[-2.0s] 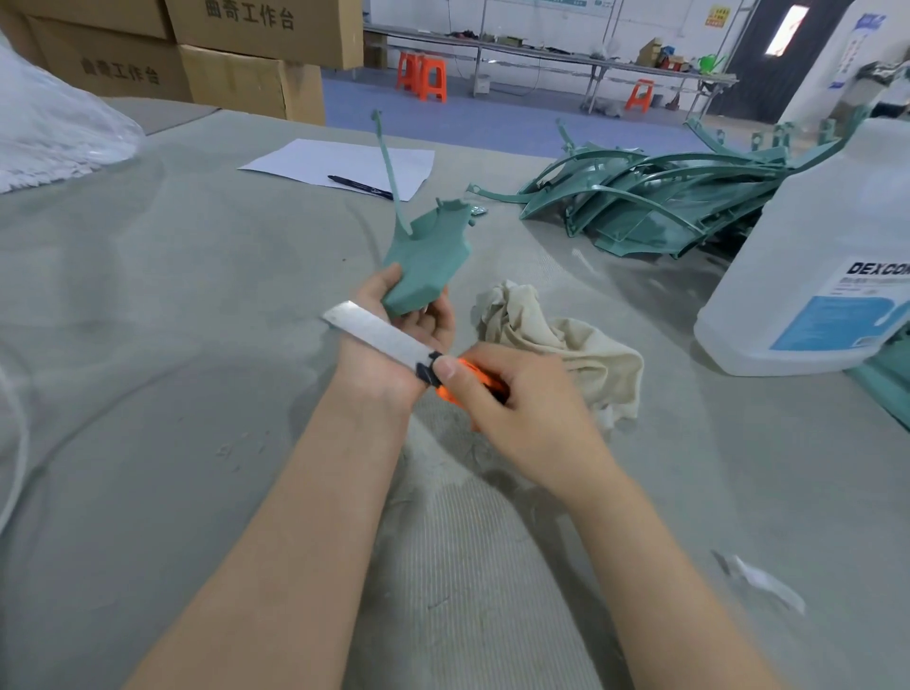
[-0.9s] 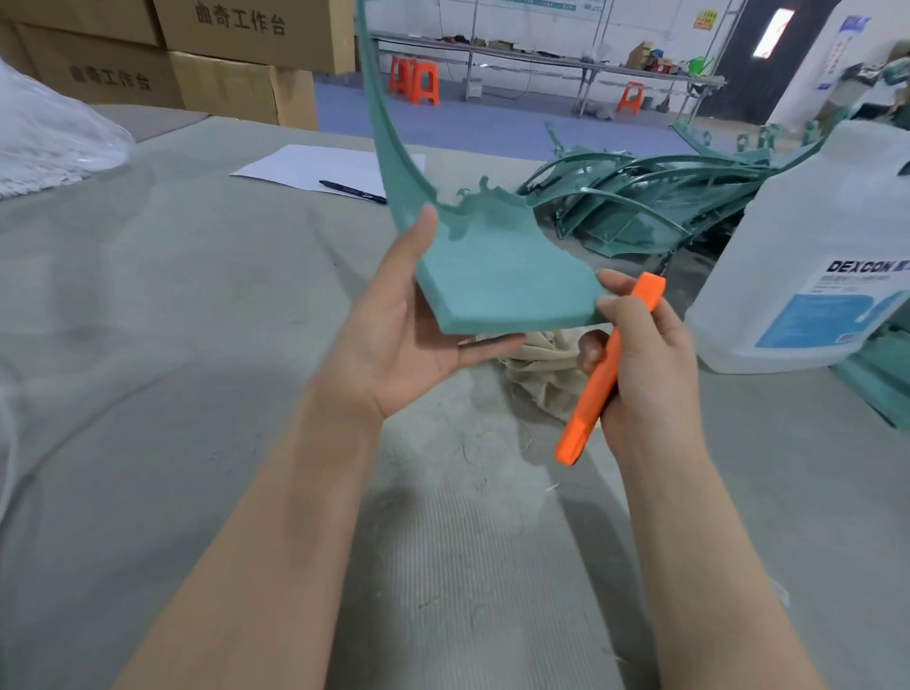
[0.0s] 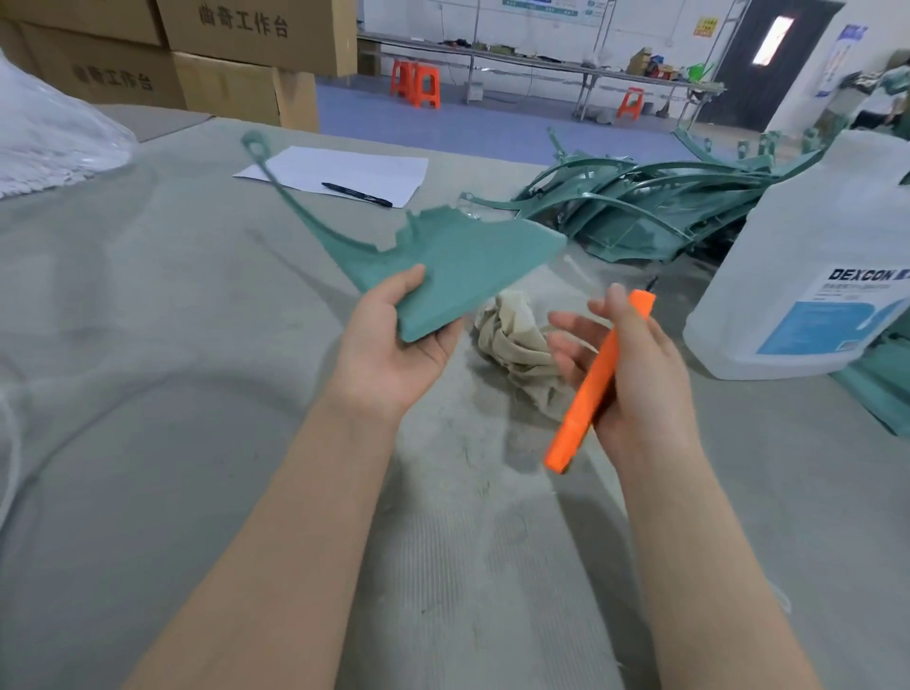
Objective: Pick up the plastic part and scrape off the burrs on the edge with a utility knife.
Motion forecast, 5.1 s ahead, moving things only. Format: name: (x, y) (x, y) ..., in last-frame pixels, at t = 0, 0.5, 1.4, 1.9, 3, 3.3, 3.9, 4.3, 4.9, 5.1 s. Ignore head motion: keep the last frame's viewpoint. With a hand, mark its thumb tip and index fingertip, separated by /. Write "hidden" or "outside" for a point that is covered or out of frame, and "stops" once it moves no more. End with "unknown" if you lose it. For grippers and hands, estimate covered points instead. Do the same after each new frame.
green plastic part: (455, 262) (458, 253) (461, 261) (449, 266) (490, 258) (469, 255) (421, 254) stops
orange utility knife: (604, 367) (583, 373) (616, 366) (574, 369) (588, 380) (564, 383) (548, 377) (541, 362) stops
left hand: (434, 270)/(443, 258) (437, 268)/(446, 260) (434, 269)/(441, 254) (425, 280)/(426, 271) (434, 218)/(491, 244) (496, 272)/(510, 273) (441, 264)/(442, 251) (446, 268)/(446, 253) (441, 262)/(450, 247) (443, 260)/(454, 246)
right hand: (605, 285)/(588, 305) (569, 286)/(553, 318) (610, 283)/(592, 313) (570, 285)/(540, 339) (550, 315)/(561, 307) (519, 325)/(531, 327) (534, 299)/(522, 337) (519, 305)/(509, 339) (511, 306)/(503, 340) (512, 307)/(502, 345)

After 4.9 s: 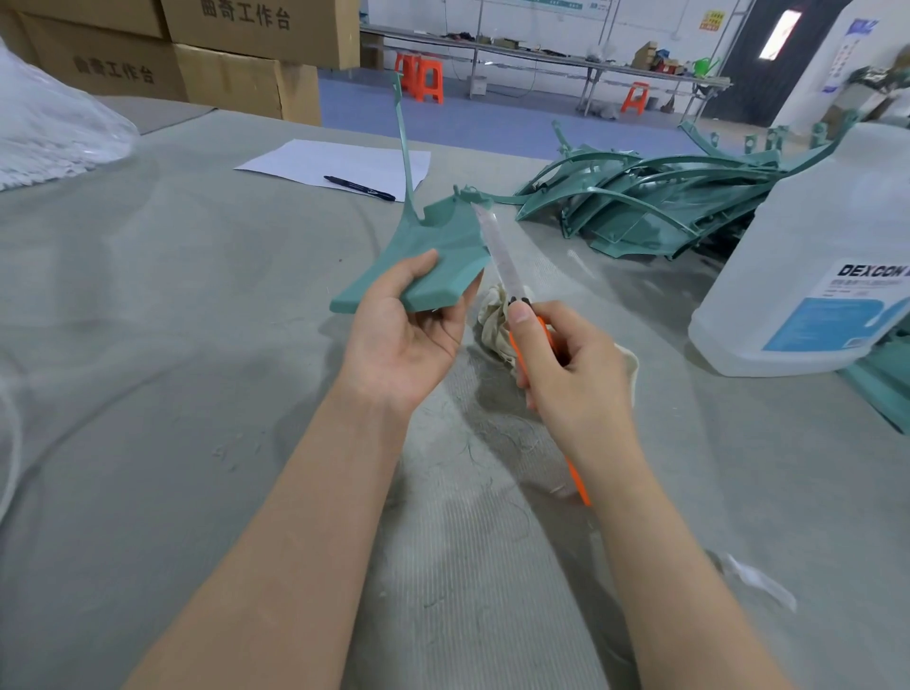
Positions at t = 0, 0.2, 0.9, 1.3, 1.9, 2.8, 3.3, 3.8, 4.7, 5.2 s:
green plastic part: (431, 249) (431, 249) (419, 253) (422, 251) (417, 252) (426, 249) (424, 250) (391, 267) (334, 295) (331, 288)
orange utility knife: (537, 356) (538, 357) (531, 345) (549, 342) (526, 348) (537, 342) (498, 359) (552, 373) (484, 283) (466, 319)
left hand: (445, 256)/(453, 241) (447, 254)/(458, 239) (443, 259)/(449, 249) (439, 259)/(448, 246) (434, 256)/(445, 246) (440, 252)/(452, 238) (426, 262)/(440, 247) (420, 271)/(419, 264) (366, 239)/(408, 252) (362, 227)/(428, 231)
right hand: (516, 301)/(507, 335) (517, 301)/(506, 340) (497, 307)/(493, 344) (513, 300)/(506, 328) (484, 311)/(482, 345) (499, 302)/(495, 332) (447, 334)/(447, 352) (523, 317)/(529, 334) (472, 267)/(463, 248) (427, 300)/(451, 306)

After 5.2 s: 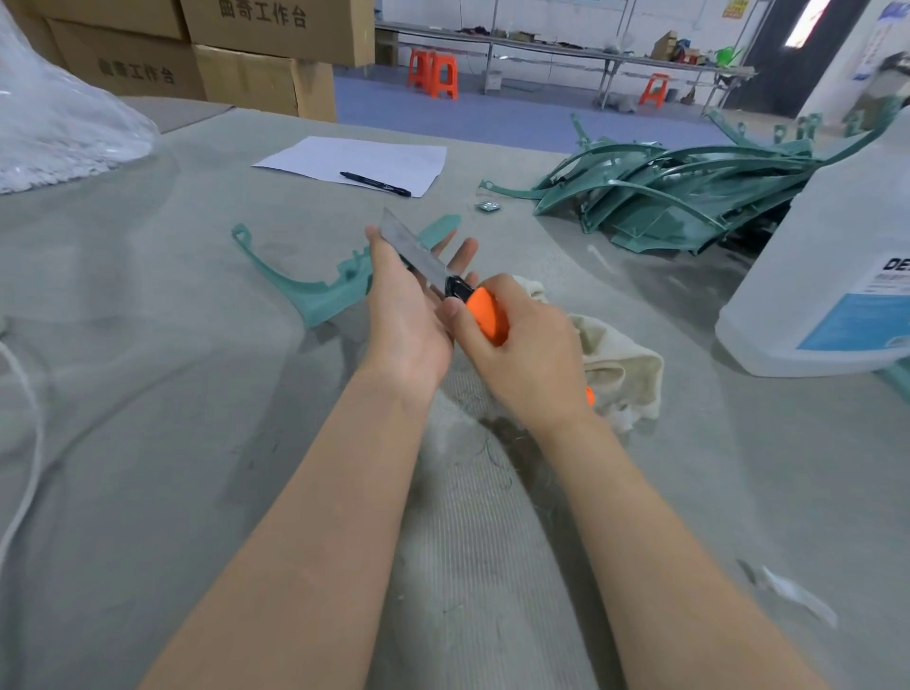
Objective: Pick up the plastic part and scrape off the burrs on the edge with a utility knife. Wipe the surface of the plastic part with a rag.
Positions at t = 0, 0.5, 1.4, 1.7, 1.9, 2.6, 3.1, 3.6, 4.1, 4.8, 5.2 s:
green plastic part: (348, 285) (363, 281) (388, 257) (400, 236) (414, 242) (416, 257) (522, 239) (582, 277) (474, 229) (472, 200) (549, 223)
orange utility knife: (488, 316) (549, 292) (594, 283) (636, 320) (647, 338) (677, 385) stops
beige rag: (611, 359) (611, 359) (611, 359) (611, 359) (611, 359) (634, 243) (658, 228) (661, 264) (544, 282) (552, 270) (667, 279)
left hand: (379, 222)/(446, 225) (417, 234)/(463, 218) (443, 239)/(470, 225) (463, 261)/(462, 247) (472, 262)/(473, 254) (459, 255)/(475, 247) (525, 253)/(548, 242) (567, 288)/(598, 275) (493, 237)/(525, 227) (531, 257)/(536, 246) (581, 287)/(586, 271)
right hand: (446, 296)/(470, 302) (516, 259)/(530, 280) (561, 247)/(576, 286) (626, 333)/(639, 310) (643, 357)/(646, 342) (663, 249)/(679, 225) (665, 222)/(677, 186) (657, 267)/(677, 241) (520, 268)/(516, 271) (543, 241)/(531, 238) (662, 253)/(633, 264)

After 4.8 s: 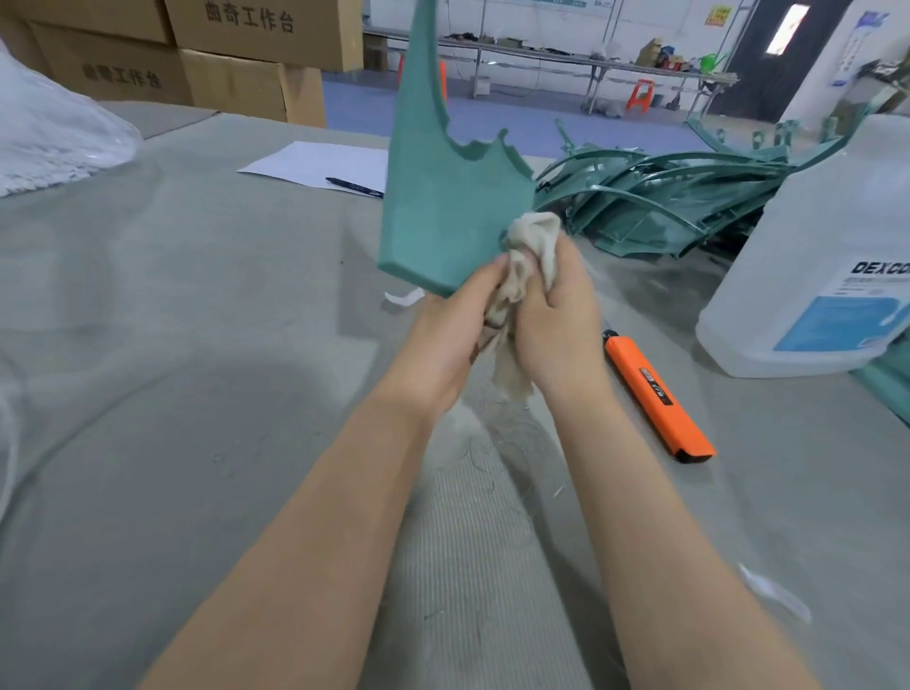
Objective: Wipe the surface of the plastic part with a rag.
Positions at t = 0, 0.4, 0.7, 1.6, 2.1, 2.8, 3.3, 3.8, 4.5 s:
green plastic part: (452, 206) (528, 229) (455, 202) (469, 218) (525, 225) (438, 200) (572, 228) (491, 277) (498, 239)
beige rag: (522, 277) (635, 284) (537, 274) (511, 302) (526, 286) (554, 255) (679, 258) (646, 231) (471, 252)
left hand: (511, 262)/(516, 252) (560, 292)/(564, 276) (516, 253)/(511, 241) (489, 237)/(529, 233) (556, 263)/(568, 246) (500, 254)/(512, 254) (578, 248)/(568, 240) (457, 230)/(475, 221) (433, 210)/(490, 216)
right hand: (523, 247)/(511, 244) (640, 257)/(612, 268) (519, 262)/(512, 258) (494, 303)/(476, 290) unknown

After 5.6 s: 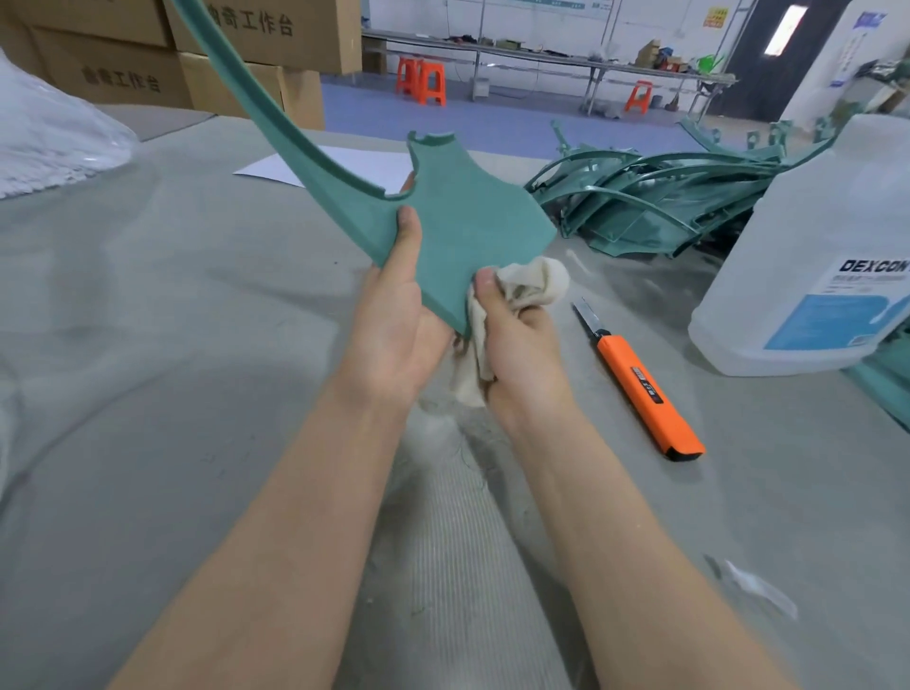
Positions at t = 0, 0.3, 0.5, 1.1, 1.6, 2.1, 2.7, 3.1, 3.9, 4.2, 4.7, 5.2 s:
green plastic part: (462, 230) (519, 263) (524, 268) (456, 269) (486, 285) (465, 301) (467, 325) (460, 371) (528, 302) (504, 303) (507, 322) (534, 309)
beige rag: (509, 302) (617, 288) (632, 291) (565, 291) (612, 283) (576, 292) (604, 278) (512, 308) (605, 273) (591, 288) (591, 267) (638, 267)
left hand: (412, 213)/(460, 210) (469, 231)/(513, 228) (477, 234)/(512, 233) (414, 220)/(441, 222) (441, 236)/(461, 236) (441, 241)/(454, 245) (433, 242)/(459, 256) (450, 256)/(485, 289) (553, 270)/(551, 265) (499, 274)/(509, 258) (526, 299)/(533, 290) (549, 320)/(558, 301)
right hand: (474, 276)/(456, 271) (592, 248)/(567, 267) (619, 252)/(588, 267) (530, 276)/(526, 277) (586, 259)/(571, 262) (533, 274)/(524, 299) (610, 243)/(579, 258) (509, 322)/(486, 287) (585, 280)/(577, 268) (583, 283)/(563, 274) (576, 247)/(579, 243) (619, 260)/(600, 262)

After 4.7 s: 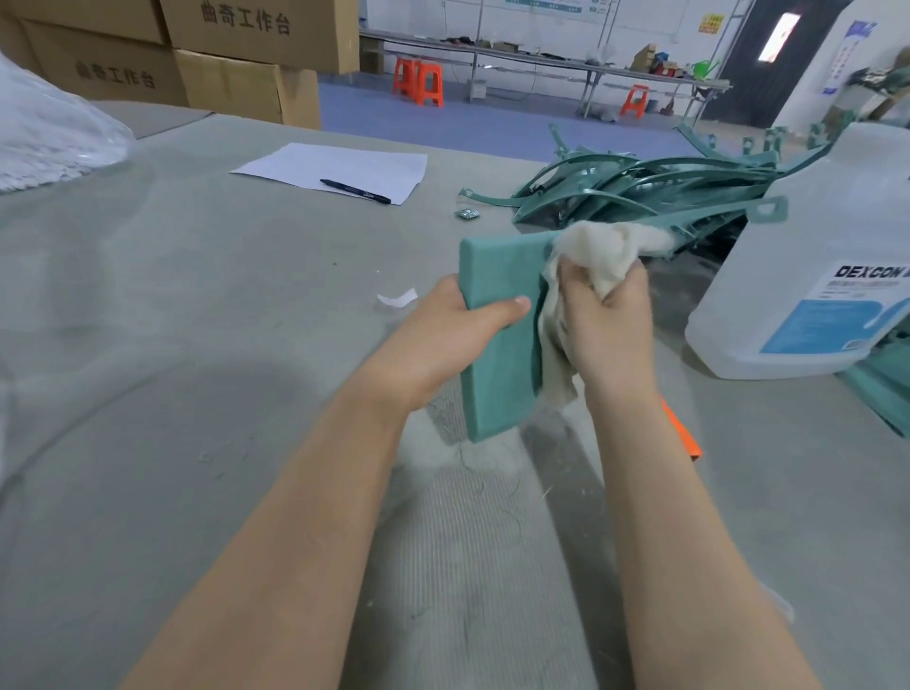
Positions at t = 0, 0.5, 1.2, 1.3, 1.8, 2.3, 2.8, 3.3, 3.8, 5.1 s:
green plastic part: (506, 324) (534, 311) (485, 248) (497, 262) (516, 273) (456, 274) (503, 267) (511, 304) (520, 311) (473, 226)
beige rag: (590, 270) (636, 270) (643, 266) (629, 223) (641, 272) (516, 234) (634, 296) (578, 271) (607, 269) (526, 234)
left hand: (525, 302)/(533, 293) (549, 322)/(558, 304) (466, 260)/(480, 280) (475, 288)/(489, 306) (500, 279)/(507, 303) (451, 303)/(453, 307) (481, 275)/(498, 294) (466, 318)/(521, 256) (487, 250)/(440, 195) (475, 227)/(519, 227)
right hand: (575, 250)/(578, 246) (618, 263)/(599, 266) (651, 228)/(629, 240) (601, 213)/(602, 206) (652, 277)/(651, 261) (501, 235)/(463, 245) (641, 300)/(641, 303) (569, 248)/(521, 258) (587, 260)/(566, 278) (497, 266)/(537, 208)

